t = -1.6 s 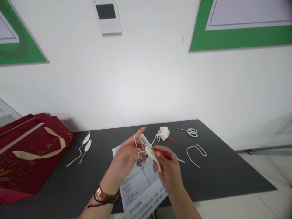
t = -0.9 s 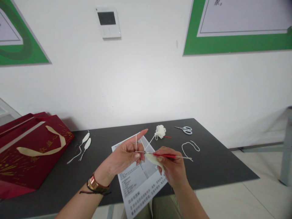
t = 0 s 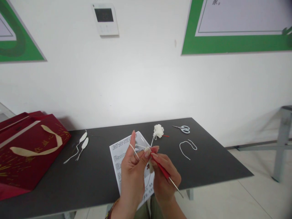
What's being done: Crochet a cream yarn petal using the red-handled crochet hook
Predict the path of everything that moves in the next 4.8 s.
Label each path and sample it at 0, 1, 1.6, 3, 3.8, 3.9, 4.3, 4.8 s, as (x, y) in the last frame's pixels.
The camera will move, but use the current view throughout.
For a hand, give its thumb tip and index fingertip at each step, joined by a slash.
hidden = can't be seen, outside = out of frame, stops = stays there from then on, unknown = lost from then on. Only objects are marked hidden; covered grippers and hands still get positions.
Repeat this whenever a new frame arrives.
red-handled crochet hook: (162, 168) (163, 156) (153, 161) (156, 132) (157, 133) (156, 133) (153, 134) (154, 133)
cream crocheted petal in progress: (150, 162) (149, 158) (142, 148) (141, 144) (139, 148) (140, 147) (144, 144) (144, 146)
left hand: (149, 150)/(133, 134) (150, 152)/(136, 129) (144, 142)/(134, 129) (141, 136)/(140, 124) (141, 142)/(144, 130) (142, 142)/(144, 130) (145, 138)/(143, 127) (146, 139)/(144, 129)
right hand: (153, 162)/(154, 158) (163, 153)/(162, 151) (149, 157)/(145, 150) (155, 133)/(154, 132) (157, 132)/(156, 133) (157, 131)/(155, 132) (154, 131)/(152, 132) (154, 130)/(152, 133)

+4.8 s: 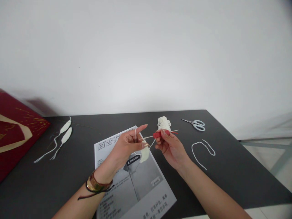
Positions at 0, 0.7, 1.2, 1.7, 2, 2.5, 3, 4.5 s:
red-handled crochet hook: (161, 134) (170, 134) (166, 146) (163, 154) (163, 152) (161, 161) (172, 152) (163, 136)
cream crocheted petal in progress: (145, 153) (143, 155) (142, 153) (145, 146) (147, 147) (142, 141) (143, 147) (146, 148)
left hand: (149, 144)/(147, 126) (149, 146)/(148, 130) (147, 145)/(144, 144) (145, 138)/(136, 121) (145, 139)/(138, 123) (143, 136)/(134, 117) (146, 144)/(145, 142) (149, 141)/(144, 125)
right hand: (162, 130)/(158, 132) (169, 131)/(165, 134) (161, 147)/(156, 146) (158, 153)/(150, 148) (160, 154)/(152, 150) (159, 162)/(150, 155) (166, 152)/(161, 150) (163, 131)/(159, 133)

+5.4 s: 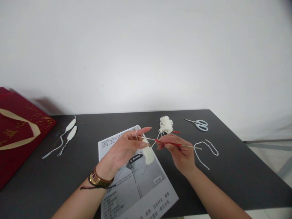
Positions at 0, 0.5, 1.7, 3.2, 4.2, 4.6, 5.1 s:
red-handled crochet hook: (167, 142) (173, 141) (170, 134) (172, 136) (165, 137) (167, 136) (163, 155)
cream crocheted petal in progress: (148, 154) (145, 156) (147, 153) (143, 159) (151, 150) (149, 151) (152, 153)
left hand: (147, 144)/(150, 129) (145, 147)/(149, 132) (148, 148)/(151, 134) (145, 143)/(151, 138) (153, 145)/(153, 130) (152, 145)/(153, 133) (153, 141)/(147, 123)
right hand: (166, 144)/(163, 142) (173, 142)/(169, 139) (171, 131)/(166, 134) (171, 132)/(167, 135) (166, 132)/(161, 135) (166, 132)/(161, 134) (160, 153)/(153, 147)

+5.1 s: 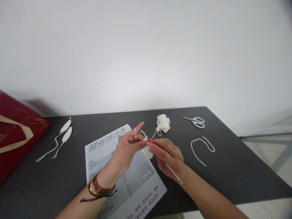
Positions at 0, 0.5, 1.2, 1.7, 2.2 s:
red-handled crochet hook: (158, 153) (162, 141) (169, 139) (165, 137) (157, 138)
cream crocheted petal in progress: (147, 151) (145, 156) (137, 165) (139, 162) (143, 158)
left hand: (148, 140)/(142, 122) (145, 145)/(146, 125) (140, 156)/(148, 131) (142, 155)/(148, 133) (147, 148)/(147, 127)
right hand: (156, 152)/(148, 145) (161, 141)/(158, 138) (169, 138)/(165, 138) (165, 133)/(161, 137) (158, 133)/(153, 136)

